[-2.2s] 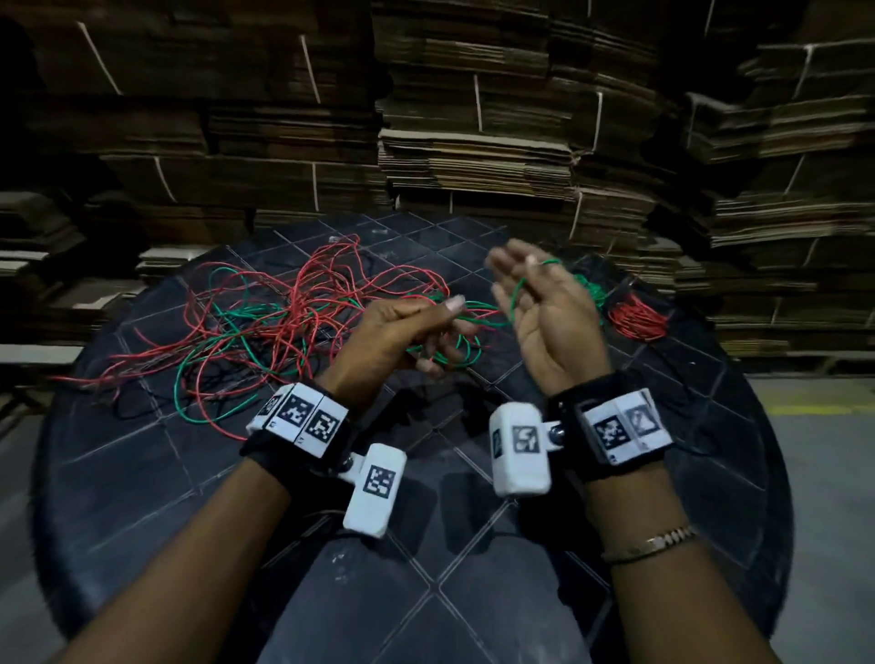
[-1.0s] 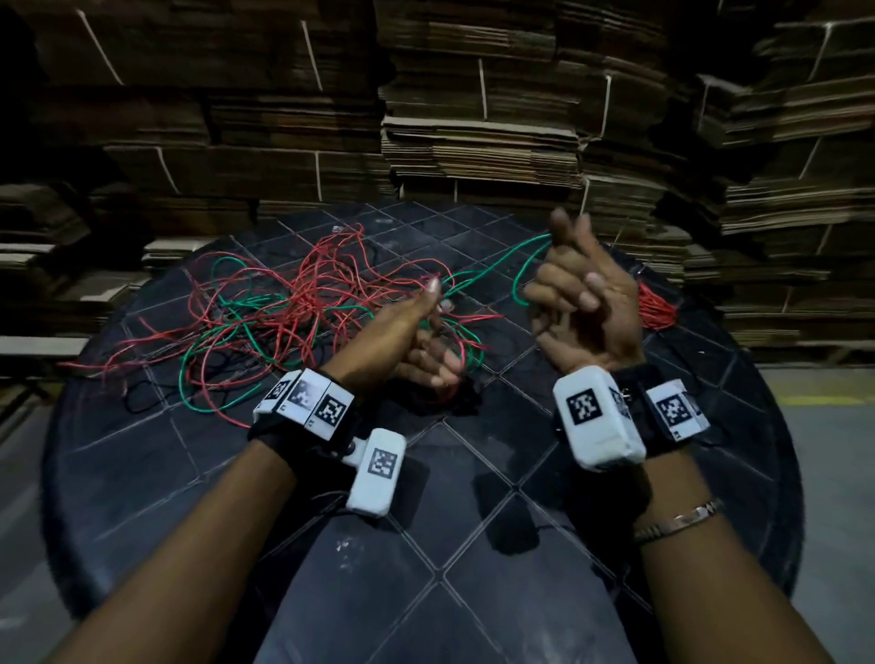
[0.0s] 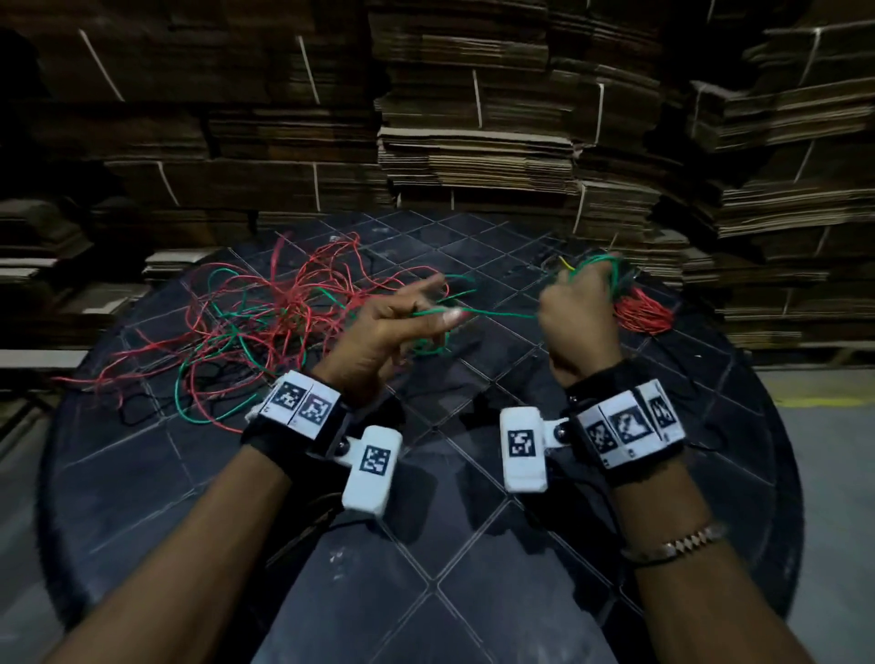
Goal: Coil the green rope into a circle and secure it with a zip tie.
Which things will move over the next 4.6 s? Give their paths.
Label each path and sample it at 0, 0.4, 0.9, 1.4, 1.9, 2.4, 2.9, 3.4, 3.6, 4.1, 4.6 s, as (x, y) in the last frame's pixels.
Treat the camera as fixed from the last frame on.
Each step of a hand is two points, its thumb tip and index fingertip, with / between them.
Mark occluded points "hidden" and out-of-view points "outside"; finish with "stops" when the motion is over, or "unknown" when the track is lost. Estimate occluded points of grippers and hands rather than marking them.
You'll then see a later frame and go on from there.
long green rope: (472, 311) (455, 337) (456, 316) (467, 295) (472, 288) (489, 309) (462, 336) (474, 303) (531, 289) (472, 322) (452, 318)
left hand: (459, 319)/(442, 336) (438, 307)/(433, 308) (434, 286)/(431, 318) (418, 292)/(432, 302) (426, 291)/(427, 311) (461, 322)/(474, 330) (425, 288)/(422, 250) (389, 272)/(396, 284) (410, 280)/(411, 310) (442, 298)/(426, 320) (412, 283)/(404, 295)
right hand: (540, 292)/(525, 299) (471, 355)/(436, 354) (469, 283)/(499, 316) (493, 260)/(509, 293) (510, 250)/(504, 272) (549, 275)/(539, 281) (461, 317)/(430, 354) (493, 267)/(497, 329) (583, 242)/(555, 225) (503, 315)/(494, 322) (442, 319)/(448, 369)

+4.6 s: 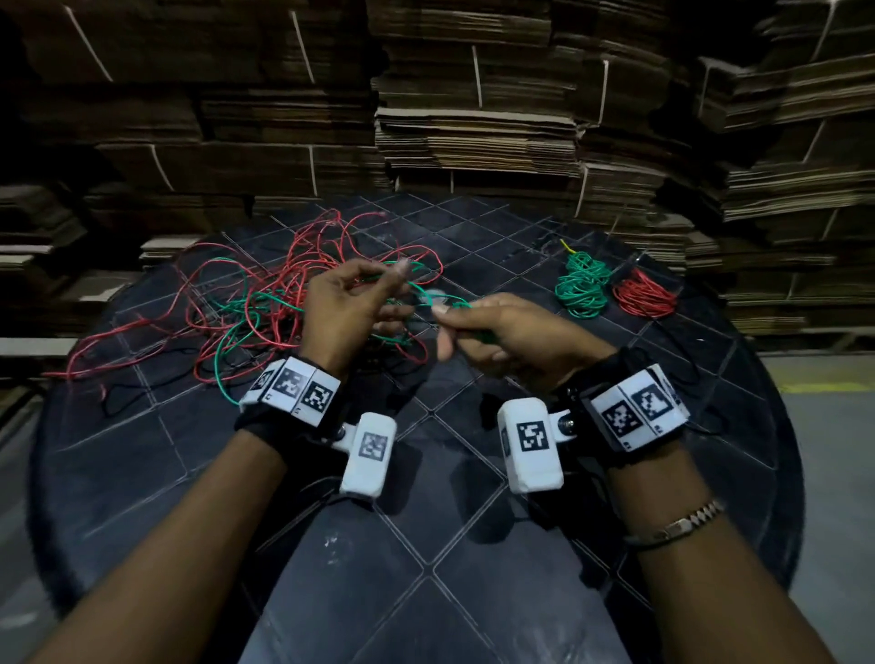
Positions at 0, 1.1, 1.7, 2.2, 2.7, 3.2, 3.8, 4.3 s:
long green rope: (448, 301) (468, 324) (440, 275) (484, 263) (499, 287) (458, 282) (491, 274) (482, 293)
left hand: (407, 265)/(399, 278) (392, 240)/(397, 250) (372, 239)/(377, 256) (376, 234)/(373, 249) (452, 316)/(459, 310) (396, 291)/(383, 299) (439, 269)/(455, 271) (386, 256)/(384, 251)
right hand: (438, 301)/(444, 353) (478, 319)/(473, 324) (481, 283)/(490, 314) (568, 250)/(541, 254) (519, 245)/(505, 262) (510, 287)/(494, 302) (497, 270)/(481, 291) (496, 260)/(504, 308)

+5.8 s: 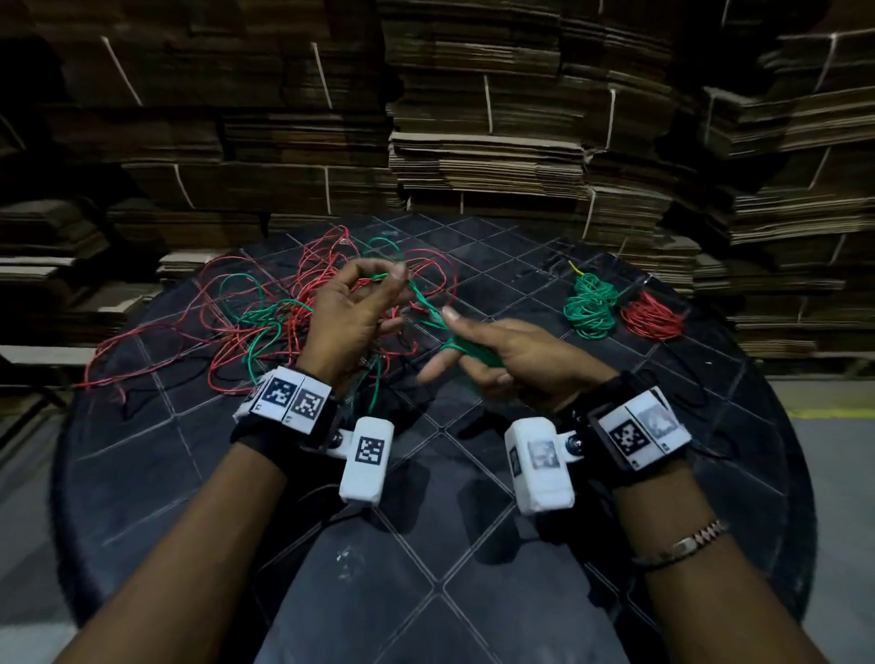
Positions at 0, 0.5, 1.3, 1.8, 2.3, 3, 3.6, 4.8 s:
long green rope: (458, 342) (566, 292) (519, 306) (506, 307) (492, 328) (552, 290) (514, 357) (509, 290)
left hand: (400, 267)/(394, 266) (332, 263)/(359, 277) (414, 281)/(383, 259) (455, 294)/(452, 273) (456, 310)/(464, 310) (353, 272)/(377, 284) (421, 336)/(396, 331) (394, 264)/(416, 286)
right hand: (449, 310)/(428, 378) (599, 257)/(576, 274) (532, 277)/(504, 306) (511, 278)/(491, 324) (491, 296)/(477, 353) (596, 261)/(570, 249) (500, 353)/(489, 355) (542, 259)/(511, 268)

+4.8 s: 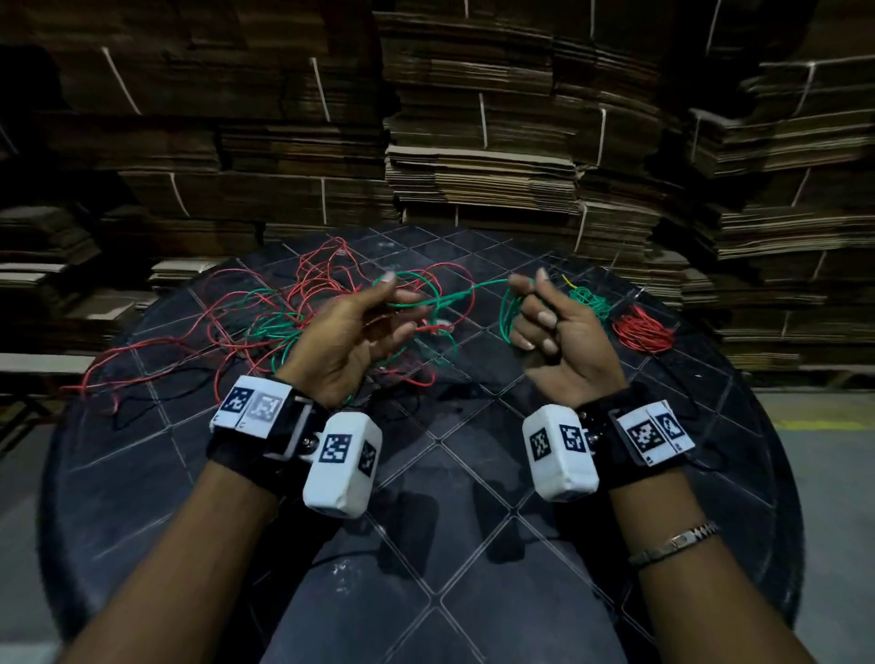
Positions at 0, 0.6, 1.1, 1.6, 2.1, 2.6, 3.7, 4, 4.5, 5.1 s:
long green rope: (506, 304) (535, 334) (493, 366) (539, 312) (477, 346) (553, 318) (598, 303) (592, 309) (508, 315) (519, 330)
left hand: (393, 277)/(415, 299) (413, 292)/(432, 323) (386, 272)/(402, 301) (447, 315)/(467, 345) (369, 270)/(372, 269) (379, 258)/(399, 328) (246, 259)/(264, 278) (321, 261)/(320, 260) (464, 337)/(465, 347) (313, 266)/(316, 284)
right hand: (537, 274)/(507, 283) (545, 315)/(547, 311) (479, 364)/(469, 369) (513, 316)/(512, 306) (457, 365)/(453, 366) (523, 321)/(532, 316) (606, 303)/(598, 313) (565, 317)/(563, 315) (476, 312)/(467, 318) (486, 340)/(502, 358)

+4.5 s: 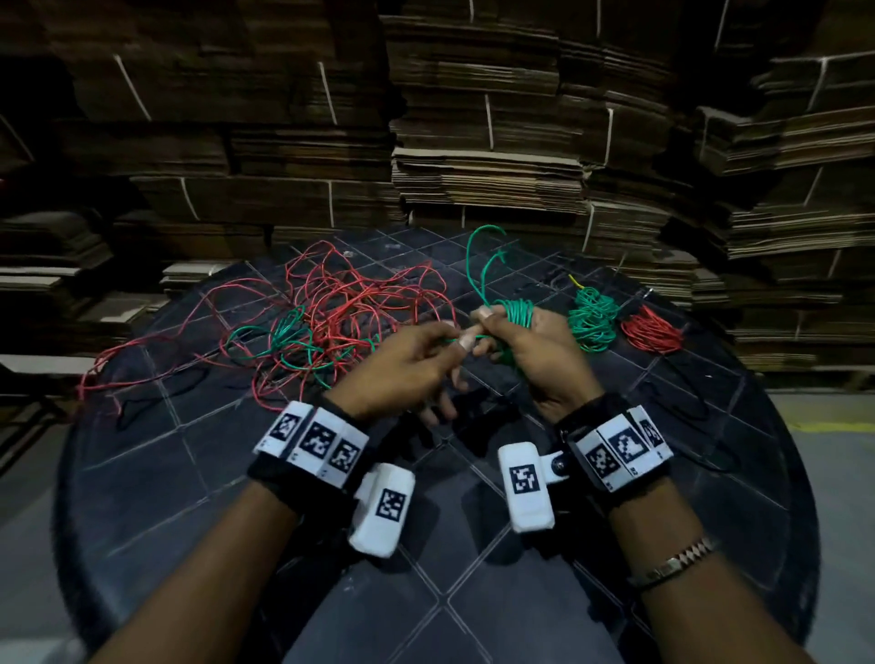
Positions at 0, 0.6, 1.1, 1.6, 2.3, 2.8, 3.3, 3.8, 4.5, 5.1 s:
long green rope: (514, 315) (526, 330) (494, 360) (520, 303) (548, 360) (457, 384) (598, 302) (542, 345) (491, 333) (587, 310)
left hand: (470, 338)/(472, 347) (320, 267)/(323, 286) (452, 311)/(459, 297) (434, 295)/(434, 316) (293, 224)/(330, 229) (281, 244)/(302, 247) (385, 298)/(389, 314) (401, 284)/(388, 305) (409, 293)/(400, 301) (472, 355)/(468, 385)
right hand: (482, 313)/(473, 319) (492, 340)/(508, 359) (471, 335)/(467, 378) (551, 269)/(540, 295) (540, 351)/(521, 342) (435, 344)/(424, 421) (651, 267)/(638, 246) (528, 322)/(512, 327) (511, 276)/(486, 348) (609, 272)/(582, 275)

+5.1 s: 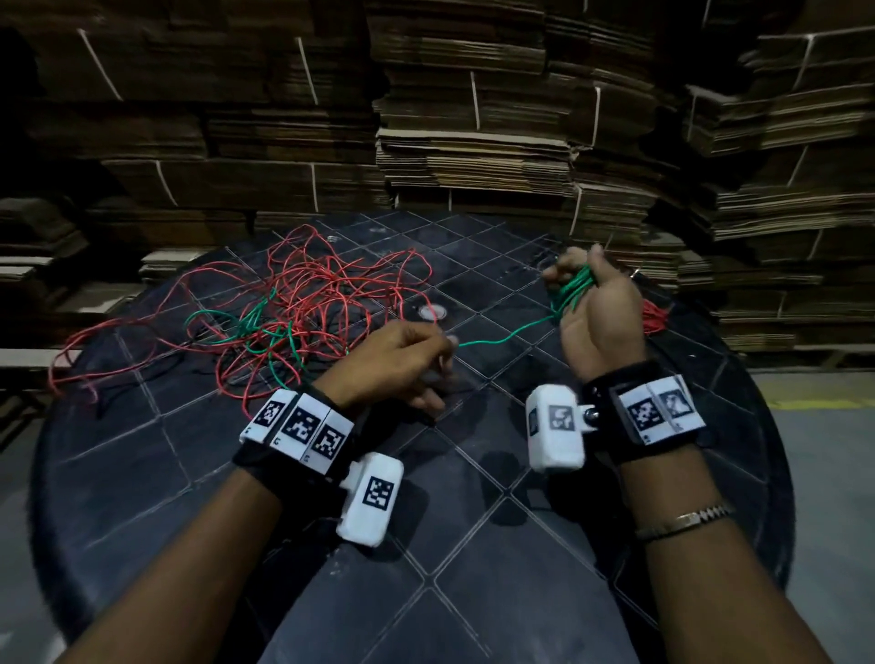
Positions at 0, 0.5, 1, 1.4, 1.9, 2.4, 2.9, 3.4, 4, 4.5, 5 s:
long green rope: (571, 290) (454, 350) (529, 279) (521, 311) (460, 353) (581, 276) (493, 325) (475, 343) (569, 271) (531, 301) (576, 266)
left hand: (457, 338)/(453, 368) (436, 286)/(435, 299) (419, 287)/(419, 319) (463, 341)/(449, 356) (419, 283)/(409, 308) (406, 293)/(387, 317) (421, 285)/(404, 293) (415, 277)/(413, 285) (349, 251)/(309, 231) (399, 269)/(380, 236) (436, 316)/(424, 315)
right hand: (594, 252)/(567, 256) (442, 298)/(420, 363) (571, 226)/(550, 260) (506, 280)/(500, 273) (444, 290)/(415, 384) (613, 238)/(596, 220) (454, 346)/(456, 361) (461, 294)/(442, 375) (623, 228)/(598, 241) (547, 261)/(526, 276) (631, 210)/(617, 219)

